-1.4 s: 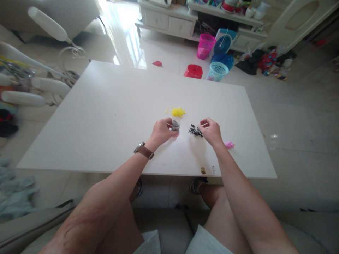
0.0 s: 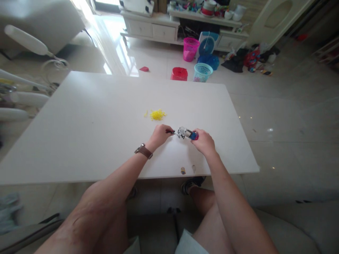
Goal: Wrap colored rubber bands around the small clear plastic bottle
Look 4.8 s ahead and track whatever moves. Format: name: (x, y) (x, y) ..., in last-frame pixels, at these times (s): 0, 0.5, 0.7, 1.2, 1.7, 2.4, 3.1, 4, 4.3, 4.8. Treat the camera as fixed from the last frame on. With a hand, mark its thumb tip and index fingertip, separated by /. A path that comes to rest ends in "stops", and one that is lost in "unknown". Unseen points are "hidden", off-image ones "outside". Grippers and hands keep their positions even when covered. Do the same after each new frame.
small clear bottle: (190, 134) (181, 135) (179, 134) (178, 133) (179, 133) (179, 132) (178, 131) (178, 131) (193, 120) (196, 118)
bunch of black rubber bands: (173, 132) (172, 132) (170, 130) (170, 129) (171, 129) (173, 128) (174, 128) (176, 129) (180, 133) (184, 134)
left hand: (173, 134)/(174, 133) (168, 133)/(171, 134) (169, 131)/(169, 131) (169, 130)/(168, 126) (167, 129)/(169, 129) (171, 127)/(171, 127) (168, 124)/(168, 124) (170, 128)/(169, 123) (166, 125)/(166, 124) (184, 138)/(188, 131)
right hand: (193, 140)/(191, 134) (186, 140)/(182, 135) (184, 139)/(181, 135) (182, 139)/(180, 134) (182, 139)/(180, 133) (179, 139)/(180, 133) (179, 138)/(180, 132) (179, 136)/(179, 131) (187, 128)/(193, 124) (190, 126)/(196, 123)

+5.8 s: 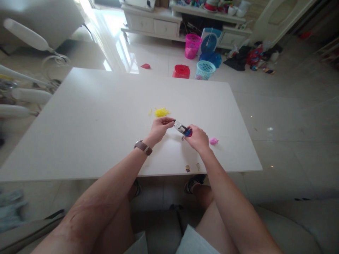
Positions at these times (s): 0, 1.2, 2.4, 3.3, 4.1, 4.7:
small clear bottle: (183, 128) (181, 130) (182, 130) (191, 121) (191, 127) (184, 129)
bunch of black rubber bands: (174, 123) (175, 126) (181, 128) (191, 121) (191, 126) (183, 129)
left hand: (175, 123)/(175, 121) (174, 125)/(171, 123) (179, 128)/(179, 128) (175, 126)/(175, 124) stops
right hand: (186, 137)/(186, 131) (185, 136)/(184, 131) (180, 136)/(182, 131) (187, 130)/(192, 125) (192, 135)/(193, 129) (186, 136)/(186, 130)

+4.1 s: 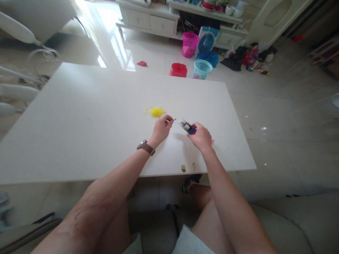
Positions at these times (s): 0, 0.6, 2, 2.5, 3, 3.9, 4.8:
small clear bottle: (188, 127) (180, 129) (174, 135) (170, 134) (170, 134) (172, 136) (170, 131)
bunch of black rubber bands: (187, 126) (180, 128) (174, 135) (171, 134) (171, 134) (173, 136) (171, 131)
left hand: (173, 123)/(174, 124) (170, 121)/(173, 124) (158, 133)/(160, 134) (163, 131)/(161, 130) (161, 128)/(161, 126) (168, 132)/(170, 121) (159, 120)/(160, 117)
right hand: (189, 135)/(190, 129) (183, 136)/(182, 130) (181, 139)/(178, 135) (175, 139)/(173, 134) (173, 141)/(173, 136) (174, 139)/(173, 136) (171, 138)/(173, 133)

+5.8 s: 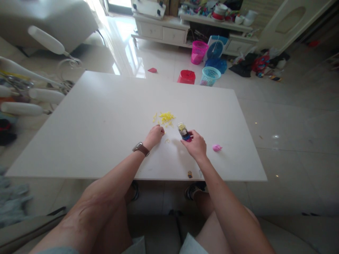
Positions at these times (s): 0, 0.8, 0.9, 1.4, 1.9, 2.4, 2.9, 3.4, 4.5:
small clear bottle: (184, 132) (183, 132) (183, 132) (182, 134) (181, 136) (179, 138) (181, 139) (181, 139) (182, 134)
bunch of black rubber bands: (185, 133) (183, 133) (183, 133) (183, 135) (182, 137) (181, 138) (182, 139) (182, 140) (185, 135)
left hand: (162, 133)/(164, 135) (166, 141)/(169, 138) (166, 141)/(169, 136) (167, 140)/(170, 143) (172, 127)/(170, 127) (173, 133)/(171, 133) (173, 134)/(175, 137) (178, 139)/(176, 134) (161, 123)/(161, 121)

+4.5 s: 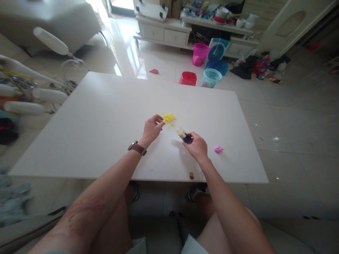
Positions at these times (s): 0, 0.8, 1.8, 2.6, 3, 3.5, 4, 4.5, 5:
small clear bottle: (184, 135) (186, 135) (176, 141) stops
bunch of black rubber bands: (186, 137) (188, 137) (178, 142) stops
bunch of yellow rubber bands: (169, 118) (171, 119) (167, 135) stops
left hand: (163, 125)/(164, 122) (169, 122)/(171, 119) (166, 137)/(166, 135) (166, 134)/(166, 135) (164, 134)/(165, 134) (166, 134)/(165, 135) (166, 136)/(169, 136) (164, 135)/(167, 134) (166, 133)/(166, 134)
right hand: (185, 143)/(186, 137) (186, 143)/(188, 137) (181, 146)/(179, 142) (176, 145)/(176, 141) stops

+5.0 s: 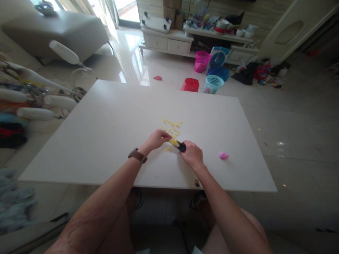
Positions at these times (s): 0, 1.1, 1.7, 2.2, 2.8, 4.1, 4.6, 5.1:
small clear bottle: (179, 145) (180, 145) (180, 143) (181, 142) (188, 139) (198, 135) (200, 134) (192, 140)
bunch of black rubber bands: (181, 146) (182, 146) (182, 144) (183, 144) (189, 141) (199, 139) (201, 137) (195, 142)
bunch of yellow rubber bands: (173, 142) (177, 142) (178, 141) (179, 140) (185, 136) (197, 133) (198, 132) (191, 138)
left hand: (171, 139)/(172, 140) (176, 143)/(178, 139) (175, 139)/(177, 134) (174, 137)/(176, 133) (151, 144)/(153, 144) (175, 138)/(177, 136) (176, 138)/(179, 134) (176, 137)/(176, 136)
right hand: (183, 151)/(182, 147) (182, 150)/(182, 147) (180, 148)/(181, 143) (181, 148)/(182, 143) (185, 146)/(189, 140) (195, 144)/(199, 138) (197, 143)/(202, 137) (194, 148)/(195, 142)

